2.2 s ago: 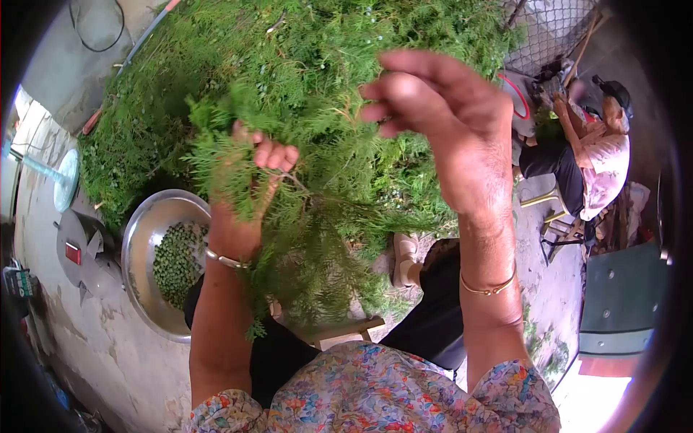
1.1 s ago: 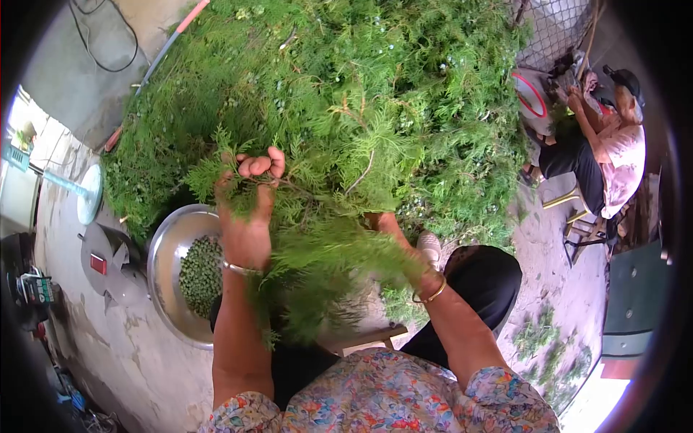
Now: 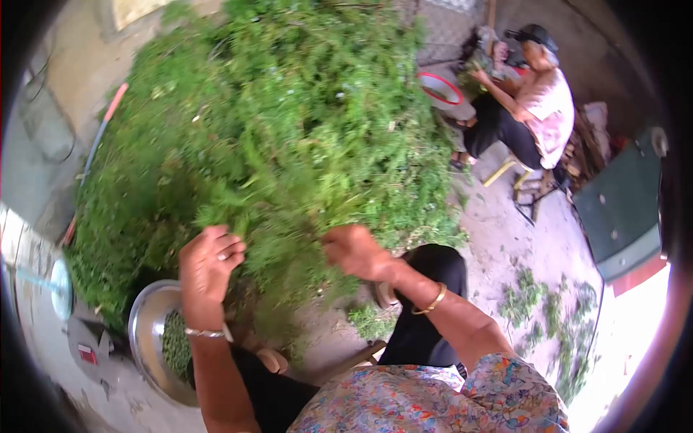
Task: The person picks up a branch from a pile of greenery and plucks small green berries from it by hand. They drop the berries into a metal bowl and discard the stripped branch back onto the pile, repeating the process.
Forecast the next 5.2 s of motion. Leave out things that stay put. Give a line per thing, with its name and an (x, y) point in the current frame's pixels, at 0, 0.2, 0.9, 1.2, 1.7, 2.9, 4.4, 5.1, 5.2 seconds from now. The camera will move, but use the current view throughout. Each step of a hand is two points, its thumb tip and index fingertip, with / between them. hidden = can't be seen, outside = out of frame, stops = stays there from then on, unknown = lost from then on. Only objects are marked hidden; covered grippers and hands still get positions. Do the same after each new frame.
small cypress sprig: (370, 320) (370, 320) (370, 320) (370, 320) (370, 320) (314, 242) (331, 222) (371, 203) (365, 208)
left hand: (204, 228)/(222, 229) (190, 223)/(205, 224) (260, 263)/(260, 263) (264, 285)/(263, 289) (354, 314)/(353, 301) (291, 215)/(294, 214) (265, 232)/(265, 232) (250, 281)/(242, 260) (284, 268)/(279, 253)
right hand: (331, 245)/(328, 244) (353, 221)/(355, 214) (528, 251)/(520, 254) (400, 190)/(395, 188) (358, 196)/(356, 196) (323, 226)/(345, 221) (332, 196)/(341, 206) (362, 172)/(356, 185) (354, 177)/(348, 189)

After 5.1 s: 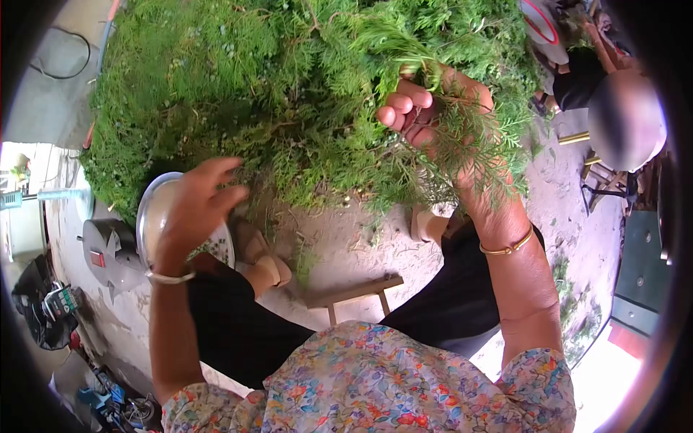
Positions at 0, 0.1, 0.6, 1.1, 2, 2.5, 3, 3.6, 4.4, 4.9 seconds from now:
small cypress sprig: (439, 114) (429, 118) (486, 162) (432, 125) (441, 137) (395, 125) (375, 108) hidden hidden hidden
forked cypress branch with berries: hidden hidden hidden hidden (302, 127) (303, 65) (285, 11) (359, 44) (336, 57) (353, 65)
left hand: (235, 197)/(228, 165) (285, 183)/(283, 159) (311, 262)/(303, 259) (324, 176)/(324, 176) (295, 140)/(297, 143) (295, 113)/(301, 112) (305, 120)/(305, 90) (327, 152)/(320, 128) (327, 127)/(321, 114) (314, 125)/(316, 128)
right hand: (437, 58)/(423, 76) (420, 62)/(406, 80) (462, 81)/(445, 100) (419, 99)/(424, 112) (430, 108)/(434, 105) (431, 93)/(434, 103) (378, 60)/(372, 79) (354, 52)/(356, 39) (349, 54)/(349, 45) (384, 39)/(389, 25)

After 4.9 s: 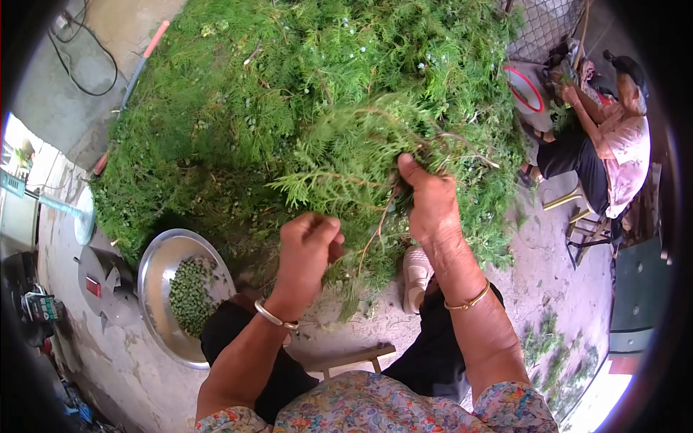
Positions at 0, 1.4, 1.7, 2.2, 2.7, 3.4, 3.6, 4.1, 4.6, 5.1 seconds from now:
forked cypress branch with berries: (374, 179) (366, 203) (390, 204) (385, 209) (381, 199) (359, 203) (363, 204) (362, 203) (361, 203) (367, 200)
left hand: (341, 225)/(341, 227) (307, 196)/(304, 192) (256, 181)/(285, 183) (298, 205)/(302, 207) (306, 212)/(307, 219) (340, 218)/(335, 223) (347, 224)/(341, 229) (324, 219)/(328, 219) (313, 226)/(305, 226) (317, 227)/(318, 222)
right hand: (399, 160)/(403, 145) (390, 164)/(386, 162) (407, 159)/(403, 160) (402, 165)/(399, 166) (405, 162)/(402, 166) (381, 167)/(376, 169) (385, 165)/(379, 167) (376, 171)/(375, 166) (378, 170)/(377, 162) (388, 165)/(389, 159)

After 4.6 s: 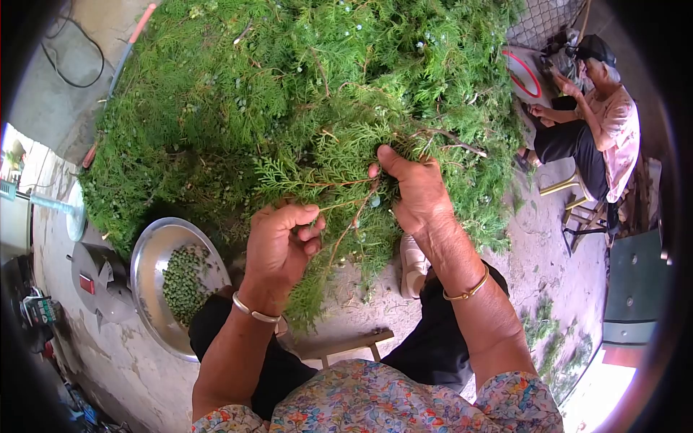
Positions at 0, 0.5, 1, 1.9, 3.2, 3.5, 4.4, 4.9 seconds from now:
forked cypress branch with berries: (363, 184) (369, 181) (398, 168) (386, 175) (359, 174) (355, 175) (381, 163) (378, 174)
left hand: (311, 210)/(302, 210) (315, 212)/(316, 206) (333, 254)/(340, 251) (352, 230)/(352, 227) (359, 230)/(356, 219) (346, 206)/(339, 197) (325, 213)/(332, 207) (327, 200)/(356, 208)
right hand: (381, 149)/(380, 140) (391, 144)/(392, 137) (435, 130)/(433, 132) (420, 130)/(415, 134) (383, 146)/(372, 151) (364, 162)/(359, 155) (406, 138)/(403, 131) (391, 145)/(388, 136)

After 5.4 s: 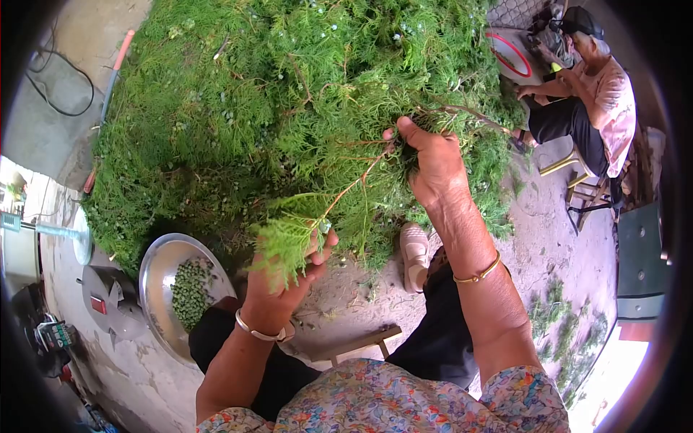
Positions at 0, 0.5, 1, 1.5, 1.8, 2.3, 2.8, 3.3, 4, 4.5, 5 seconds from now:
forked cypress branch with berries: (374, 160) (375, 164) (421, 176) (412, 184) (409, 182) (403, 193) (378, 194) (398, 201) (430, 180) (387, 183) (413, 179)
left hand: (308, 236)/(315, 217) (322, 248)/(331, 241) (158, 255)/(164, 249) (180, 288)/(169, 273) (316, 223)/(323, 209) (335, 196)/(332, 191) (329, 201)/(330, 195) (327, 221)/(331, 220) (292, 209)/(307, 204) (359, 222)/(359, 222) (312, 216)/(329, 214)
right hand: (400, 120)/(402, 112) (408, 117)/(406, 117) (445, 99)/(420, 100) (433, 108)/(410, 105) (440, 108)/(413, 113) (439, 115)/(397, 136) (392, 145)/(367, 159) (415, 149)/(374, 152) (427, 130)/(403, 127) (388, 126)/(381, 132) (430, 116)/(415, 113)

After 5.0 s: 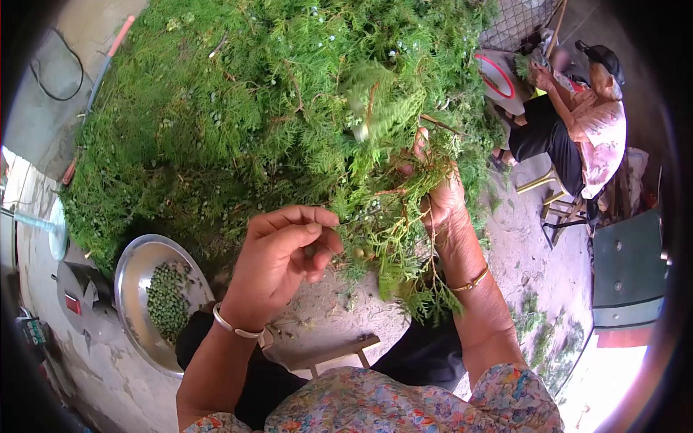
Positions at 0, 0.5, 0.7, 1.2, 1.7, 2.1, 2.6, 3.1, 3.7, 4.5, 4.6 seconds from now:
forked cypress branch with berries: (406, 193) (394, 193) (385, 186) (385, 193) (364, 201) (368, 202) (353, 203) (404, 221) (416, 202) (374, 214) (385, 214)
left hand: (317, 224)/(333, 223) (358, 251)/(360, 258) (336, 244)/(335, 244) (268, 192)/(286, 204) (272, 180)/(291, 184) (298, 202)/(299, 198) (348, 253)/(349, 238) (346, 235)/(346, 240) (320, 208)/(328, 224) (313, 228)/(323, 240) (334, 245)/(340, 255)
right hand: (427, 135)/(412, 130) (417, 128)/(405, 135) (405, 134)/(404, 135) (398, 139)/(397, 136) (370, 155)/(365, 151) (370, 158)/(366, 149) (340, 192)/(333, 175) (402, 147)/(386, 151) (425, 145)/(397, 140) (390, 141)/(375, 147) (399, 139)/(383, 149)

